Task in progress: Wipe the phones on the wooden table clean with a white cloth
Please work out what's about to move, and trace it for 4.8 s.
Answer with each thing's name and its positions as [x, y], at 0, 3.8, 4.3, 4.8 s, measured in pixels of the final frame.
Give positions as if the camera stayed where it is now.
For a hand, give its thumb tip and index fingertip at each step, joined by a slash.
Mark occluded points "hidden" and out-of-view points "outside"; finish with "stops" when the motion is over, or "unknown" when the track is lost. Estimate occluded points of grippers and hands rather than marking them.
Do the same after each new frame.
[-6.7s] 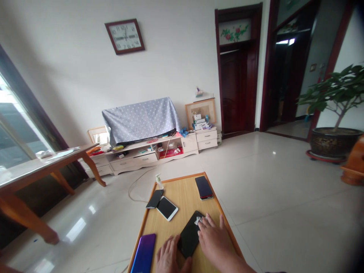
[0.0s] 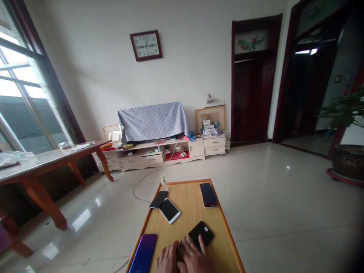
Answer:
black phone: [196, 238] [189, 245] [192, 242] [195, 239]
small white cloth: hidden [194, 224] [184, 249] [179, 246]
right hand: [178, 262]/[176, 247] [193, 232]/[191, 224] [180, 265]/[179, 253] [177, 263]/[172, 252]

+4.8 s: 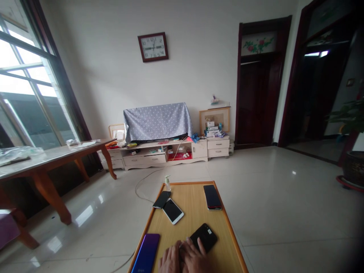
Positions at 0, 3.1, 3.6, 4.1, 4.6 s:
small white cloth: [183, 247] [198, 253] [197, 248] [200, 238] [201, 233]
left hand: [178, 267]/[179, 245] outside/[184, 251] stops
right hand: [181, 265]/[176, 252] [194, 272]/[192, 260] [192, 267]/[190, 256] [195, 252]/[193, 243] [197, 243]/[196, 235]

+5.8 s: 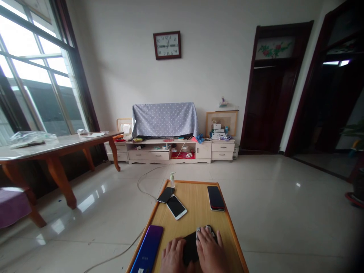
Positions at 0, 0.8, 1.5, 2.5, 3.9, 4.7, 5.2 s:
black phone: [195, 243] [190, 262] [188, 270] [193, 268] [200, 252] [198, 248] [199, 249]
small white cloth: [201, 230] [192, 251] [188, 265] [194, 261] [202, 254] [202, 244] [204, 250]
left hand: [189, 266]/[186, 244] outside/[182, 252] outside/[179, 260] outside/[185, 257] [195, 269]/[191, 243] [195, 265]/[192, 242] [195, 264]/[192, 240]
right hand: [198, 241]/[196, 231] [185, 267]/[184, 254] outside/[182, 264] [188, 271]/[187, 262] [195, 266]/[193, 256] [198, 260]/[197, 247] [201, 268]/[199, 251]

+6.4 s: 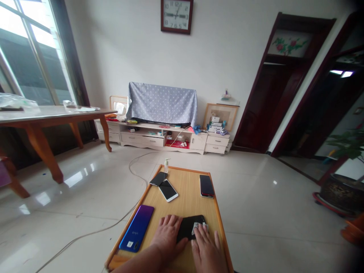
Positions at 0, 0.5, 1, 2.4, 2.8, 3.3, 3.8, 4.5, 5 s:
small white cloth: [196, 227] [195, 213] [199, 231] [191, 224] [189, 226] [188, 222] [188, 221] [184, 221] [182, 226]
right hand: [193, 241]/[193, 227] [195, 222]/[194, 212] [195, 245]/[195, 231] [186, 237]/[184, 227] [183, 236]/[181, 229] [182, 230]/[179, 227] [181, 227]/[178, 223] [181, 233]/[173, 222] [181, 237]/[173, 229]

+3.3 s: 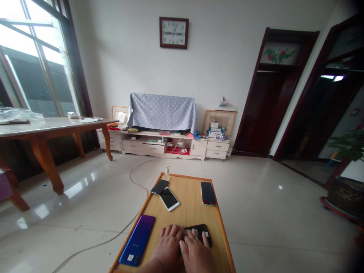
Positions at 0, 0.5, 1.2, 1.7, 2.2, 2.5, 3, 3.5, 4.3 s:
small white cloth: [190, 232] [189, 231] [186, 231] [184, 236] [197, 235] [189, 234] [195, 234] [199, 232] [195, 240]
left hand: [187, 251]/[186, 231] [189, 251]/[187, 233] [185, 252]/[182, 225] [183, 251]/[181, 225] [185, 254]/[184, 233] stops
right hand: [184, 241]/[181, 238] [183, 237]/[180, 234] [183, 244]/[175, 232] [183, 248]/[175, 239] [194, 243]/[190, 237] [188, 243]/[181, 236] [193, 244]/[188, 236] [197, 244]/[194, 233] [192, 251]/[190, 240]

